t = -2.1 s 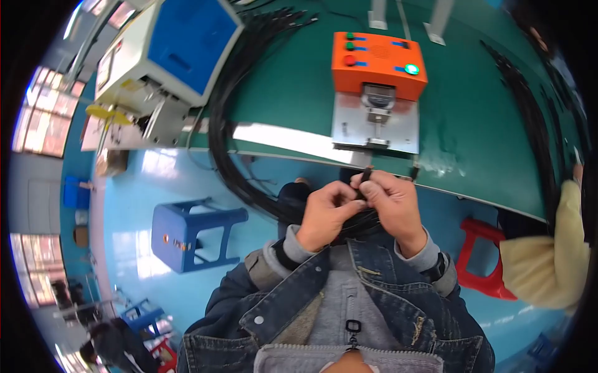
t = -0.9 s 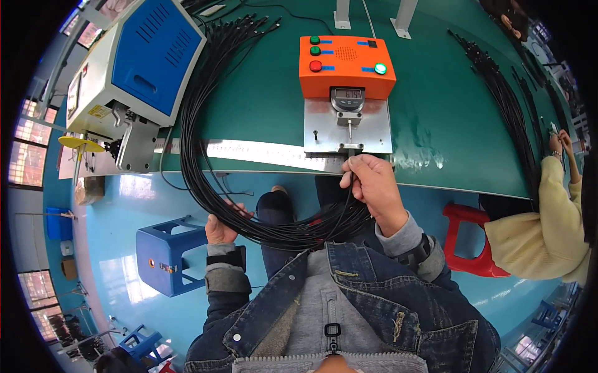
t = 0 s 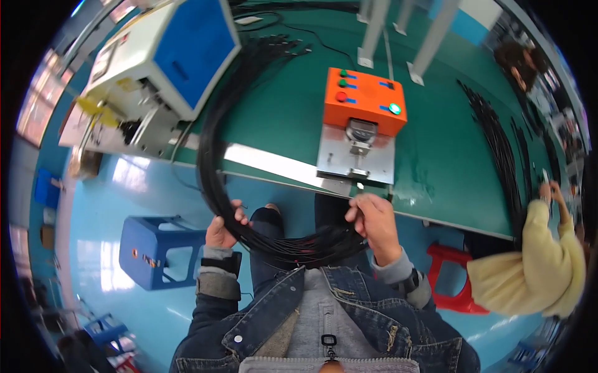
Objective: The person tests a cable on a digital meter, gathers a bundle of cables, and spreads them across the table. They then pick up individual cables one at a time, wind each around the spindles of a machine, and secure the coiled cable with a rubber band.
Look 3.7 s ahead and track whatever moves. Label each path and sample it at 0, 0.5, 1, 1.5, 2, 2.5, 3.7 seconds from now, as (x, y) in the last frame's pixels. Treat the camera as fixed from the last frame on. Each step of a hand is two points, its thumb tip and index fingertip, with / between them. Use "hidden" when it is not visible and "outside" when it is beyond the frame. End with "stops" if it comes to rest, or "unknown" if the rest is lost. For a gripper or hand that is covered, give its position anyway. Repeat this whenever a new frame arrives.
bundle of black cables: (213, 186) (282, 211) (353, 158) (345, 8) hidden hidden (72, 321)
left hand: (213, 220)/(235, 200) (309, 187)/(308, 194) (390, 162)/(385, 168) outside unknown
right hand: (361, 195)/(352, 207) (308, 276)/(325, 208) (344, 218)/(355, 191) (356, 239)/(355, 212) (148, 302)/(136, 265) (42, 285)/(42, 272) (73, 288)/(75, 283)

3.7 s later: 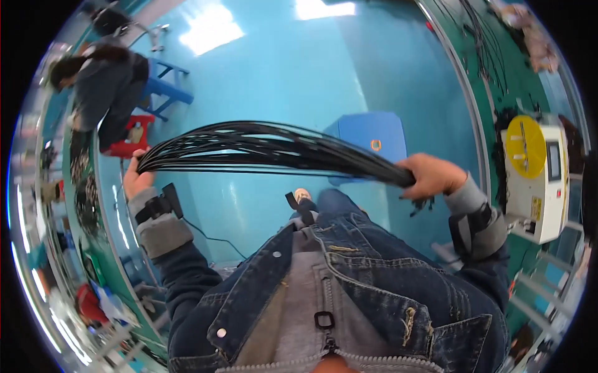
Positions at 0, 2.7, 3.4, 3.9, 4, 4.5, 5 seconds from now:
bundle of black cables: (271, 147) outside (422, 23) (415, 17) (412, 15) (409, 29) (409, 29)
small coiled black cable: (469, 30) (469, 30) (469, 30) (468, 31) (466, 32) (496, 21) hidden
right hand: (406, 194)/(401, 180) (498, 43)/(497, 44) (477, 51)/(477, 55) (466, 38)/(471, 40) (465, 39)/(469, 41) (496, 31)/(498, 35) (475, 42)/(474, 47)

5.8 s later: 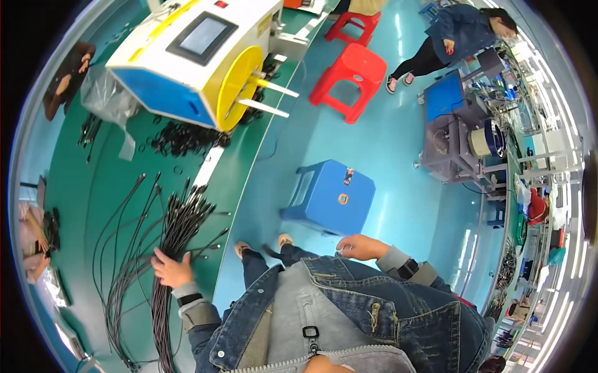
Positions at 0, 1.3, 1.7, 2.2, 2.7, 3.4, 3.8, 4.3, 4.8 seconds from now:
bundle of black cables: (163, 284) (155, 278) (154, 279) (147, 296) (152, 297) (165, 299) (150, 305) (151, 303) (149, 277)
left hand: (181, 255)/(156, 254) (177, 253)/(169, 240) (182, 260)/(173, 248) (165, 262)/(158, 261) (165, 266)/(158, 263) (169, 366)/(168, 368) outside/(147, 372) outside (301, 271)/(304, 268)
right hand: (340, 254)/(339, 250) (317, 131)/(318, 133) (303, 143)/(301, 145) (316, 141)/(314, 142) (298, 153)/(296, 155) (182, 256)/(157, 251) (165, 243)/(158, 242) (152, 216)/(148, 210) (216, 200)/(210, 201)

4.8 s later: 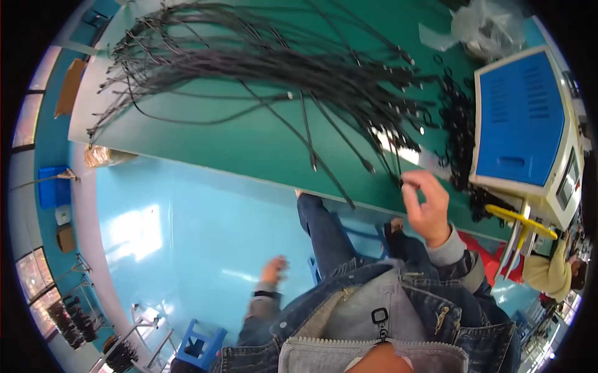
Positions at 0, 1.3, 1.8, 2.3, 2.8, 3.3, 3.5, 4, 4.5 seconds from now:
bundle of black cables: (257, 67) (216, 59) (241, 47) stops
single black cable: hidden (326, 70) (369, 199) (445, 322) (468, 280) (490, 215) (488, 213) (500, 209) (499, 209)
left hand: (277, 263)/(281, 263) (239, 66)/(241, 76) (339, 98)/(342, 93) (434, 330)/(439, 319) (482, 273)/(488, 263) (496, 218)/(499, 212) (495, 217)/(500, 213) (499, 213)/(504, 207) (500, 218)/(504, 211)
right hand: (402, 188)/(401, 180) (378, 80)/(377, 76) (436, 287)/(431, 279) (451, 323)/(454, 318) (500, 270)/(505, 270) (510, 225)/(516, 226) (510, 217)/(515, 219) (483, 247)/(485, 246) (508, 220)/(512, 220)

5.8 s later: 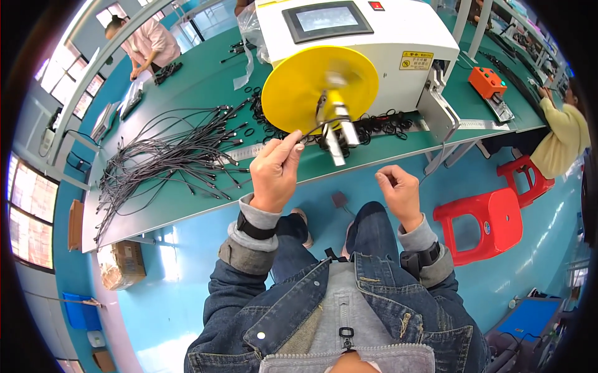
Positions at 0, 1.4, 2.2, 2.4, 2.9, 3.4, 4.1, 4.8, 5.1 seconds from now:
single black cable: (322, 131) (331, 137) (344, 208) (339, 231) (342, 232) (341, 226) (334, 185) (333, 206) (342, 212)
left hand: (302, 148)/(298, 134) (338, 144)/(326, 122) (356, 219)/(340, 208) (359, 228)/(351, 215) (361, 245)/(354, 242) (354, 235)/(350, 236) (354, 192)/(351, 189) (344, 220)/(337, 215) (348, 226)/(340, 214)
right hand: (380, 173)/(381, 174) (334, 148)/(351, 115) (349, 205)/(357, 192) (345, 223)/(351, 208) (346, 228)/(351, 216) (356, 224)/(351, 211) (359, 180)/(361, 189) (347, 209)/(349, 198) (340, 228)/(337, 200)

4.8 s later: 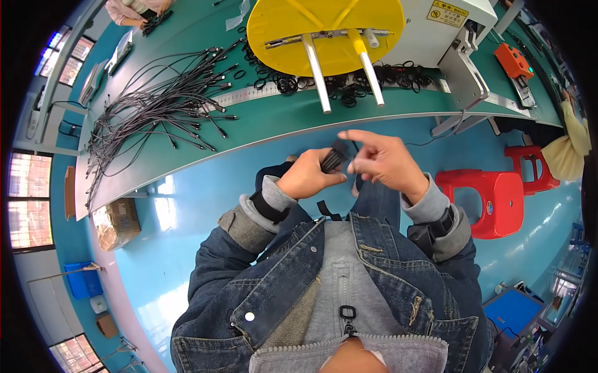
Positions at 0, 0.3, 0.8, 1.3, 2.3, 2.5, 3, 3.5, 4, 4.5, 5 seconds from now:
single black cable: (333, 160) (343, 167) (339, 178) (284, 152) (134, 76) stops
single black cable: hidden hidden hidden hidden (182, 131) (160, 132) (279, 166) (309, 57) (302, 46) (306, 58) (334, 67)
left hand: (345, 179)/(337, 172) (348, 185)/(340, 171) (331, 181)/(336, 145) (263, 135)/(295, 136) (186, 125)/(183, 121) (199, 128)/(197, 123) (295, 150)/(299, 139) (319, 52)/(317, 48) (303, 53)/(302, 47) (285, 76)/(280, 62) (303, 92)/(305, 67)
right hand: (350, 169)/(352, 155) (339, 188)/(338, 156) (346, 184)/(345, 176) (348, 165)/(346, 166) (353, 177)/(353, 181) (352, 162)/(350, 151) (388, 139)/(390, 122) (371, 63)/(379, 62) (378, 75)/(387, 77) (390, 125)/(394, 127) (380, 136)/(383, 136)

